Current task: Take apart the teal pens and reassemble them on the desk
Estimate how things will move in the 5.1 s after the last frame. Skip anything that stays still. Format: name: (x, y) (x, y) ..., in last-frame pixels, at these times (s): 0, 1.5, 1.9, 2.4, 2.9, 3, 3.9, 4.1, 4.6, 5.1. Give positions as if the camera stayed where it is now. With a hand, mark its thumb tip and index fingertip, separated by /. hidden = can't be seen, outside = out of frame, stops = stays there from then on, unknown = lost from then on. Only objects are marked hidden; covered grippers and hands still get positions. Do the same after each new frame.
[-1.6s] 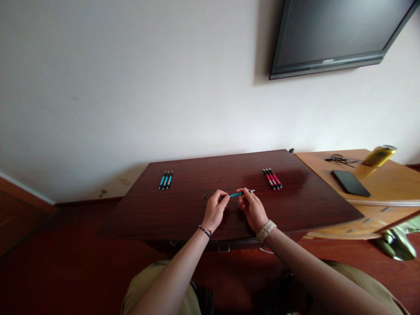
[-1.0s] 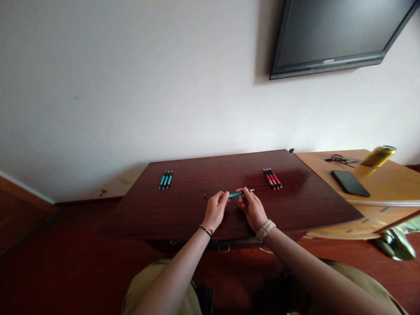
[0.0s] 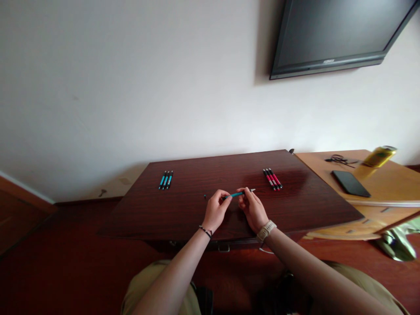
left hand: (231, 197)/(230, 198) (224, 191)/(229, 196) (225, 192)/(227, 196) (224, 192)/(227, 196) (224, 191)/(227, 195) (226, 192)/(227, 196) (226, 192)/(227, 197) (225, 192)/(226, 196) (225, 191)/(225, 201) (229, 196)/(228, 194)

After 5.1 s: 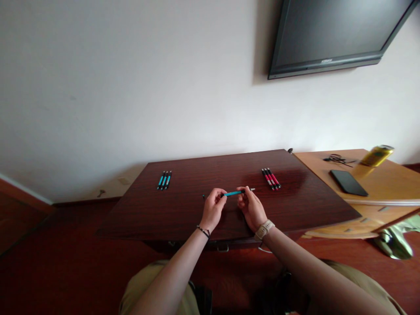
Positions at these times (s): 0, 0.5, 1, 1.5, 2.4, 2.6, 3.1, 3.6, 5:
teal pen barrel: (230, 193) (229, 193) (221, 195) (209, 202) (205, 205) (205, 203) (211, 201) (223, 201) (205, 199)
black pen grip with silver tip: hidden (249, 189) (253, 188) (243, 184) (232, 189) stops
left hand: (227, 196)/(226, 194) (221, 189)/(222, 203) (212, 192)/(214, 207) (200, 199)/(202, 213) (195, 202)/(197, 217) (196, 201)/(198, 216) (202, 199)/(203, 213) (217, 196)/(213, 210) (199, 200)/(200, 209)
right hand: (246, 187)/(239, 190) (247, 185)/(240, 188) (250, 183)/(246, 188) (239, 186)/(240, 193) (229, 192)/(236, 197) (231, 192)/(238, 195) (229, 190)/(221, 197) (235, 190)/(225, 196) (217, 206)/(210, 201)

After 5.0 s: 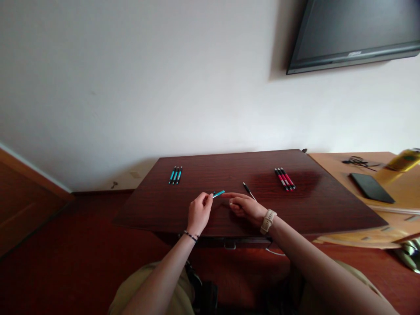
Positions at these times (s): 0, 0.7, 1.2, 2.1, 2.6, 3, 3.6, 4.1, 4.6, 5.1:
small white pen plunger: (231, 204) (230, 199) (235, 198) (239, 199) hidden hidden hidden hidden hidden hidden
left hand: (212, 195)/(212, 204) (224, 200)/(220, 204) (224, 196)/(219, 201) (237, 200)/(237, 201) (243, 193)/(244, 195) (241, 193)/(240, 195) (231, 190)/(230, 192) (229, 187)/(229, 189) (226, 190)/(225, 191) (226, 190)/(225, 191)
right hand: (230, 202)/(222, 197) (229, 195)/(225, 191) (233, 194)/(230, 191) (240, 194)/(235, 192) (241, 190)/(239, 192) (242, 186)/(236, 193) (239, 194)/(237, 190) (235, 190)/(234, 191) stops

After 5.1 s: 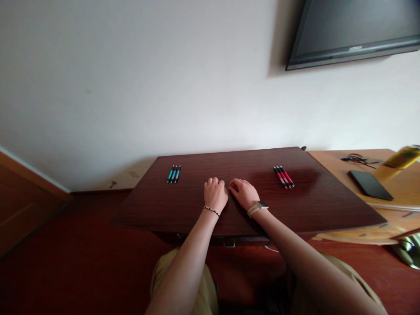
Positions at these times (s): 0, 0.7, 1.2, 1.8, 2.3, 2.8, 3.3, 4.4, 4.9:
left hand: (225, 188)/(224, 189) (224, 188)/(223, 190) (223, 188)/(223, 190) (223, 188)/(222, 190) (223, 188)/(222, 190) (222, 188)/(222, 190) (222, 189)/(222, 190) (211, 192)/(211, 189) (207, 189)/(209, 190)
right hand: (232, 188)/(231, 187) (231, 189)/(232, 189) (230, 189)/(231, 189) (229, 190)/(229, 189) (228, 190)/(228, 189) (228, 190)/(229, 189) (228, 189)/(229, 189) (246, 191)/(246, 185) (252, 192)/(251, 187)

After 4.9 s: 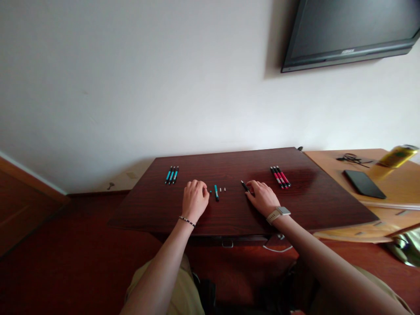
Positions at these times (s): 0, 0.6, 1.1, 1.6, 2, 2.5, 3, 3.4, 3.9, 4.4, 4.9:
thin white ink refill: hidden (251, 192) (256, 193) (262, 198) (255, 199) (258, 201) (259, 202) (253, 198) (253, 197) (266, 202) (259, 201)
left hand: (204, 190)/(206, 191) (214, 188)/(215, 191) (224, 189)/(226, 191) (238, 194)/(241, 194) (247, 202)/(251, 196) stops
right hand: (249, 192)/(248, 187) (255, 192)/(252, 188) (266, 198)/(261, 193) (272, 202)/(268, 198) (261, 200)/(256, 196) (269, 204)/(264, 200) (270, 205)/(268, 204) (258, 199)/(257, 198) (257, 197)/(258, 199) (272, 203)/(273, 205) (267, 201)/(267, 205)

